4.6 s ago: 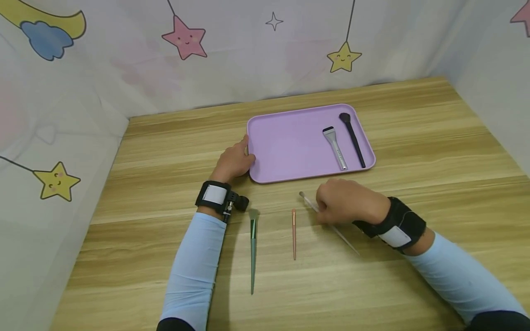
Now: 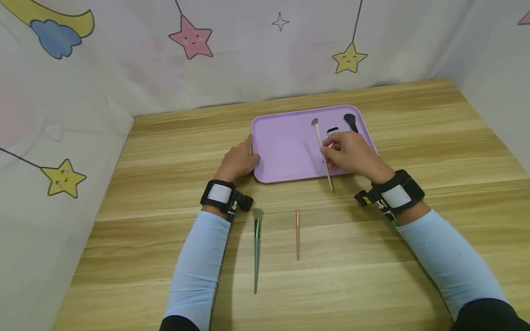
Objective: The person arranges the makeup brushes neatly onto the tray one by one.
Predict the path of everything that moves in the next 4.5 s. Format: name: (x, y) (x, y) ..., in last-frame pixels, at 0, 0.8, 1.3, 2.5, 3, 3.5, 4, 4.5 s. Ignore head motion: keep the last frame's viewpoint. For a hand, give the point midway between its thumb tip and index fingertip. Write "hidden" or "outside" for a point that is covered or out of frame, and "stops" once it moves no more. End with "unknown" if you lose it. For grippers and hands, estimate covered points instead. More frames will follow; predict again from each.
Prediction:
thin white makeup brush: (324, 154) (320, 144) (318, 143) (315, 148) stops
right hand: (315, 150) (314, 141) (312, 139) (313, 152) (311, 152) (307, 154) (303, 160) (300, 166)

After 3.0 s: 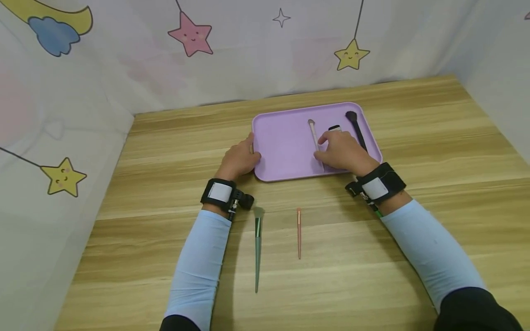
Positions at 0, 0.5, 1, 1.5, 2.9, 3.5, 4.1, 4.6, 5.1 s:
right hand: (312, 150) (308, 153) (304, 159) (301, 165) (298, 182) (296, 187) (296, 192) (298, 198) (298, 201)

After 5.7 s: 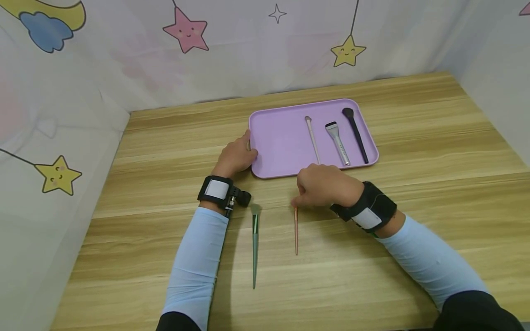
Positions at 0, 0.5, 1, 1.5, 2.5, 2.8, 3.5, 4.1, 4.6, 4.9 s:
small pink makeup brush: (296, 230) (296, 230) (296, 230) (296, 230) (301, 223) (298, 216) (289, 193) (290, 176) (294, 168) (296, 165)
right hand: (296, 203) (296, 207) (296, 210) (296, 215) (303, 217) (298, 213) (289, 196) (285, 177) (288, 169) (291, 165)

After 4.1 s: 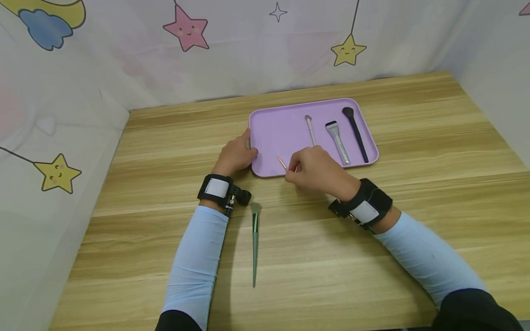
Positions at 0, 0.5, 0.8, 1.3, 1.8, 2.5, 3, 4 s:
small pink makeup brush: (291, 175) (294, 167) (296, 165) (299, 162) (296, 152) stops
right hand: (285, 176) (289, 168) (291, 164) (293, 160) (292, 154) (290, 153) (290, 153) (295, 166)

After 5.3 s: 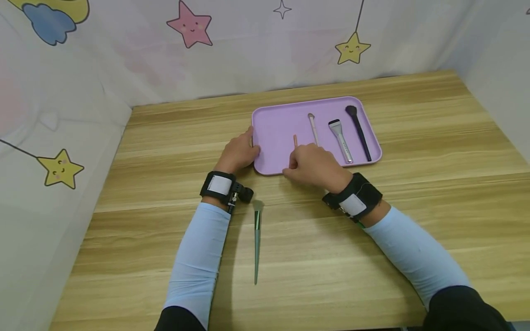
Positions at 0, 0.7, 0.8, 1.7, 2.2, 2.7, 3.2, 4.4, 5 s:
right hand: (284, 175) (282, 183) (283, 184) (281, 192) (278, 198) (276, 202) (275, 207) (270, 213) (268, 218)

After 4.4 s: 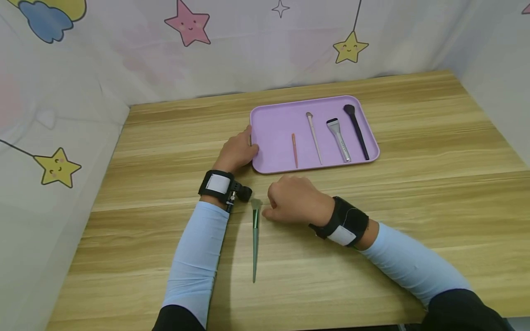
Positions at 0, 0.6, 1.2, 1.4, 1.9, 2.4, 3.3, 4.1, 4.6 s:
long green makeup brush: (255, 240) (255, 240) (255, 240) (255, 240) (260, 239) (271, 231) (281, 196) (283, 174) (283, 168)
right hand: (268, 212) (266, 216) (261, 224) (259, 226) (257, 228) (265, 222) (277, 190) (277, 172) (277, 167)

